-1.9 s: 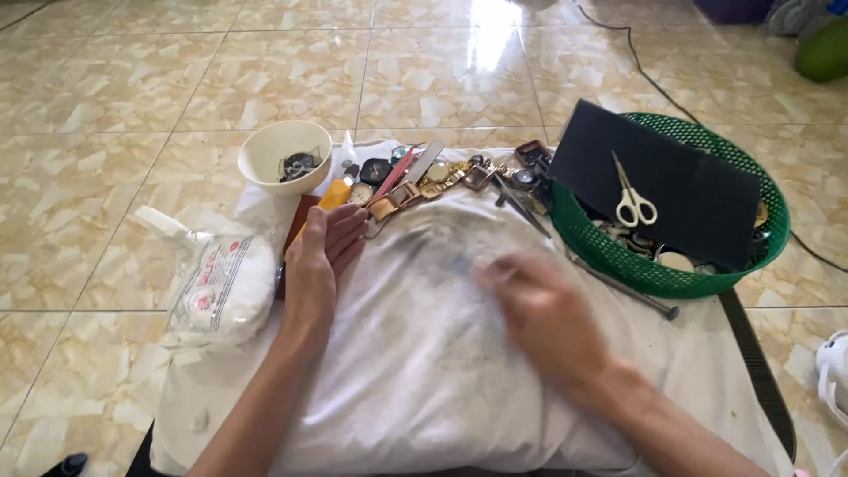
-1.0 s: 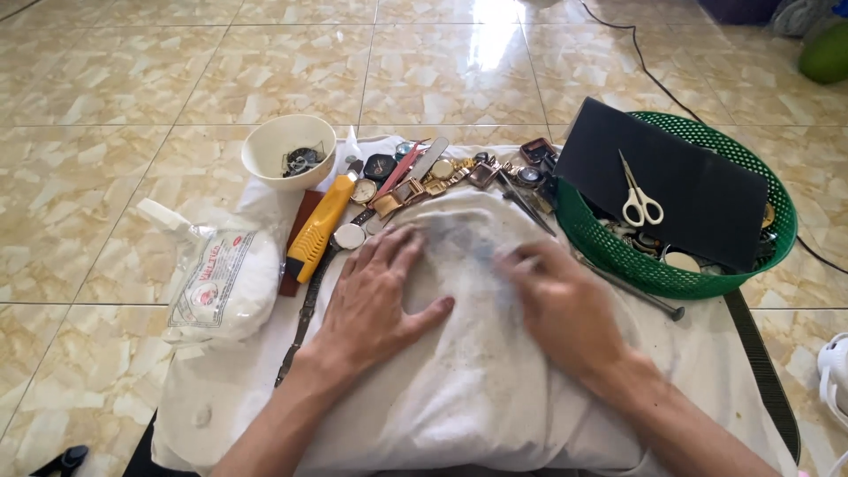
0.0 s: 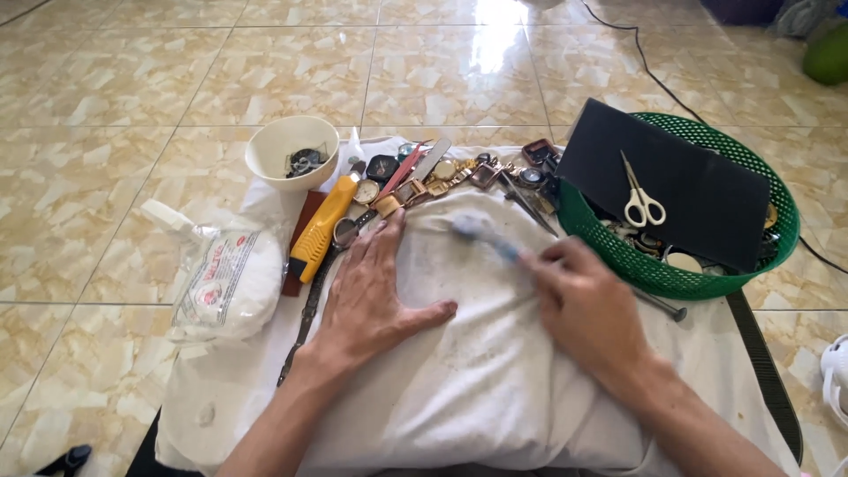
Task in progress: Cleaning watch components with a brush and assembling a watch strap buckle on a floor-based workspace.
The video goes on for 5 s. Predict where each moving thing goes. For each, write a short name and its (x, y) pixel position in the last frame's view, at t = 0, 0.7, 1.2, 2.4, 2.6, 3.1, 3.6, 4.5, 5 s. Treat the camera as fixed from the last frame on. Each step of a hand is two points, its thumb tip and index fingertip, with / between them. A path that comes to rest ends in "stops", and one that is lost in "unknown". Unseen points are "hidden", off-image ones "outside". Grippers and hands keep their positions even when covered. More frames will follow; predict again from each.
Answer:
blue toothbrush: (509, 250) (570, 242) (523, 256) (444, 190) (403, 195) (368, 206) (363, 218) stops
gold rectangular watch buckle: (484, 174) (484, 174) (484, 174) (484, 174) (484, 174) (484, 174) (488, 177) (484, 206) (468, 227)
left hand: (457, 307)/(402, 208) (462, 324)/(418, 234) (464, 322)/(421, 232) (446, 210)/(440, 193) (410, 212)/(402, 190) (384, 212)/(378, 186) (460, 230)/(454, 201) (483, 230)/(478, 195) (468, 246)/(469, 212)
right hand: (536, 280)/(517, 262) (589, 272)/(585, 252) (556, 283)/(537, 264) (440, 272)/(434, 249) (445, 280)/(435, 259) (498, 229)/(490, 217) (494, 212)/(476, 198) (495, 228)/(494, 215) (496, 234)/(479, 232)

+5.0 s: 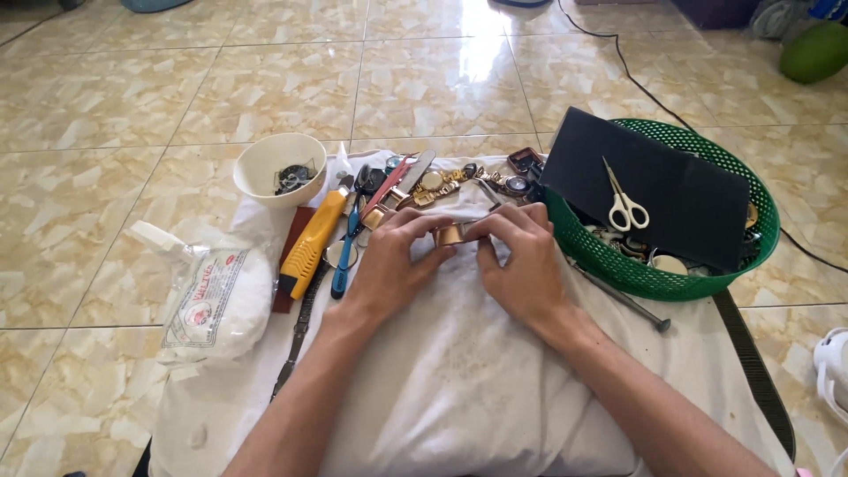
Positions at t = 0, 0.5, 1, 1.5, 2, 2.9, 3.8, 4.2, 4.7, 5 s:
gold rectangular watch buckle: (453, 235) (454, 244) (469, 241) (460, 241) (449, 254) (448, 255) (453, 237) (449, 250) (437, 257) (445, 260)
left hand: (454, 253)/(455, 219) (449, 262)/(446, 236) (445, 263)/(438, 236) (448, 261)/(439, 236) (452, 273)/(441, 242) (450, 272)/(442, 240) (453, 252)/(447, 220) (449, 267)/(447, 247) (449, 269)/(449, 238) (418, 237)/(428, 217)
right hand: (481, 240)/(465, 239) (465, 257)/(455, 226) (484, 257)/(467, 223) (482, 255)/(467, 222) (474, 259)/(468, 226) (482, 247)/(470, 232) (466, 256)/(465, 224) (482, 244)/(475, 230) (468, 264)/(462, 253) (465, 264)/(462, 241)

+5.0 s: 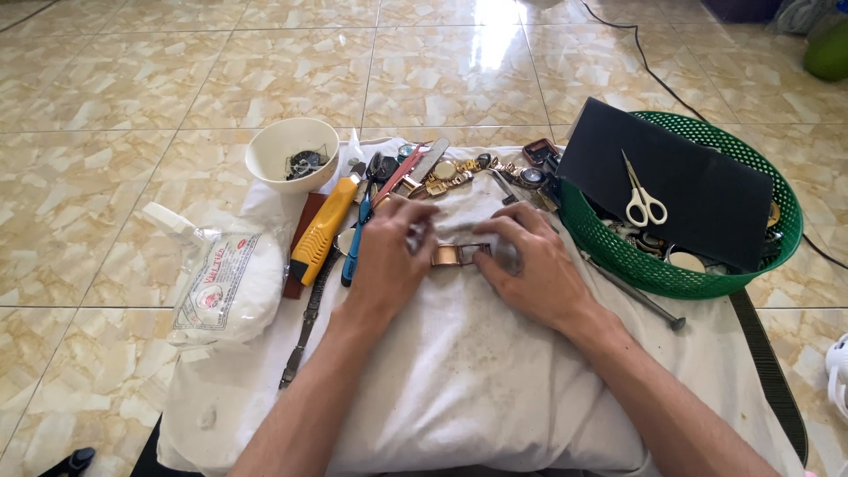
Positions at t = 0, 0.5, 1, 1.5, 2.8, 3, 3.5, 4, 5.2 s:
small white-handled scissors: (639, 195) (639, 195) (632, 200) (636, 182) (574, 229) stops
left hand: (431, 232)/(441, 212) (447, 224)/(449, 207) (558, 165)/(542, 180) (559, 180)/(557, 184) (562, 186)/(559, 181) (561, 187)/(558, 183) stops
right hand: (478, 259)/(475, 237) (515, 230)/(509, 220) (635, 214)/(641, 201) (640, 203)/(642, 187) (593, 226)/(555, 224) (580, 235)/(551, 229) (593, 221)/(547, 227) (584, 232)/(551, 234) (585, 235)/(556, 234)

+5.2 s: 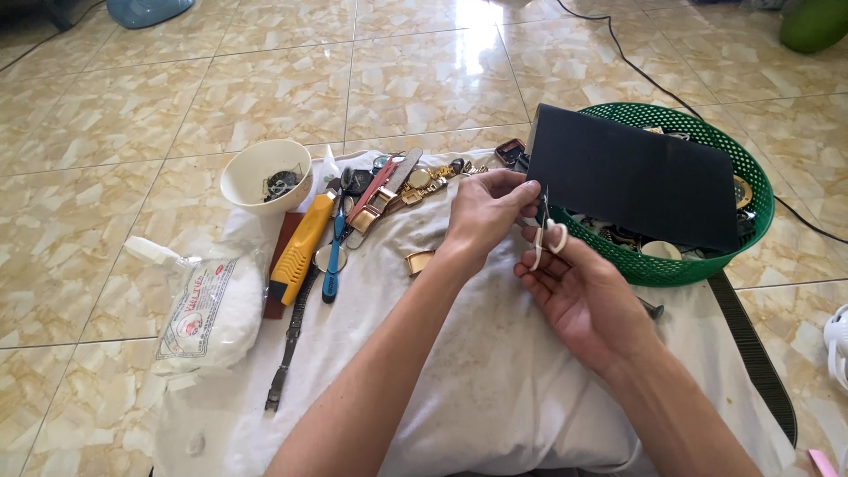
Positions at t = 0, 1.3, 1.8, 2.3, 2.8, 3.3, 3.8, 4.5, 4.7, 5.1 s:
small white-handled scissors: (547, 229) (545, 226) (591, 210) (598, 191) (596, 194) (589, 196) (589, 198) (587, 195) stops
left hand: (535, 187)/(535, 183) (538, 192)/(534, 190) (532, 181)/(536, 189) (531, 189)/(539, 172) (530, 188)/(539, 176) (533, 179)/(538, 171) stops
right hand: (560, 228)/(534, 230) (552, 228)/(537, 225) (598, 243)/(595, 219) (617, 212)/(594, 170) (614, 212)/(589, 174) (607, 216)/(586, 176) (612, 215)/(585, 180) (606, 208)/(579, 178) (603, 209)/(576, 182) (596, 205)/(569, 178)

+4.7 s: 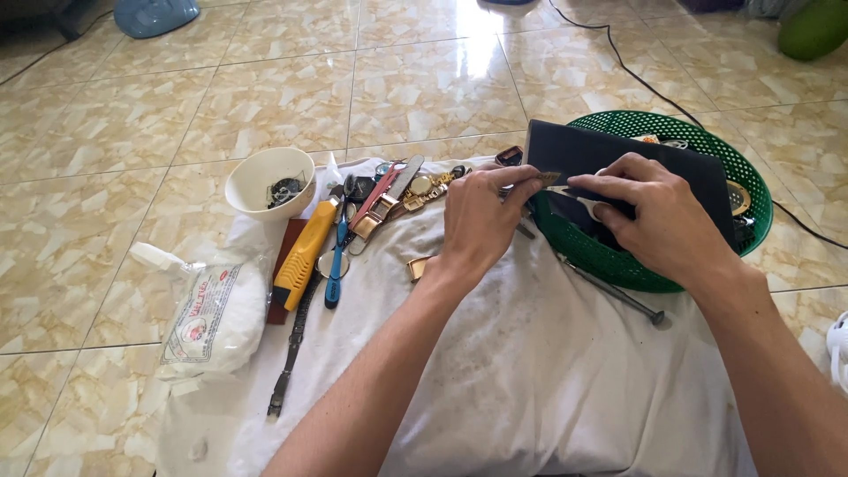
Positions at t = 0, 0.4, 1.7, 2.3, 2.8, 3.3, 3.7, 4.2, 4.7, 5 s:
small white-handled scissors: (583, 200) (579, 199) (610, 205) stops
small sandpaper piece: (549, 178) (547, 175) (486, 204) (477, 212) (470, 217) (470, 221) (471, 229) (472, 233) stops
left hand: (536, 185)/(536, 170) (536, 185)/(534, 168) (479, 214)/(482, 199) (472, 222)/(472, 209) (469, 230)/(467, 213) (468, 230)/(468, 218) (467, 228)/(469, 221) (462, 225)/(468, 219) (467, 235)/(471, 224) (467, 239)/(471, 227)
right hand: (601, 211)/(575, 184) (594, 207)/(568, 180) (497, 210)/(492, 192) (492, 212)/(480, 204) (484, 217)/(477, 200) (481, 224)/(475, 213) (481, 228)/(477, 217) (487, 217)/(476, 218) (485, 232)/(480, 221) (485, 234)/(478, 224)

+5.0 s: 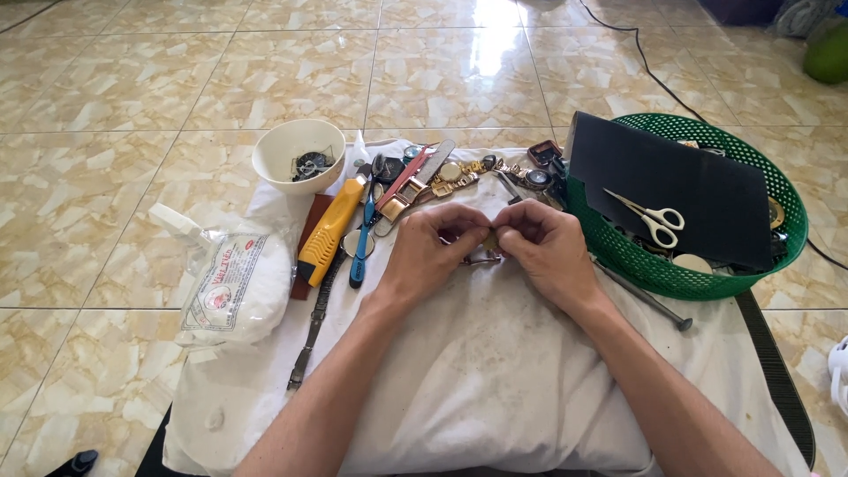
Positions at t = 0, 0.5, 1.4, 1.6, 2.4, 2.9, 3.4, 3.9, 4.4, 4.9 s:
right hand: (501, 234)/(495, 223) (499, 236)/(494, 224) (493, 234)/(488, 228) (492, 234)/(487, 228) (489, 241)/(486, 228) (492, 241)/(487, 228) (492, 240)/(488, 228) (492, 241)/(487, 229) (490, 243)/(490, 234) (491, 247)/(492, 246)

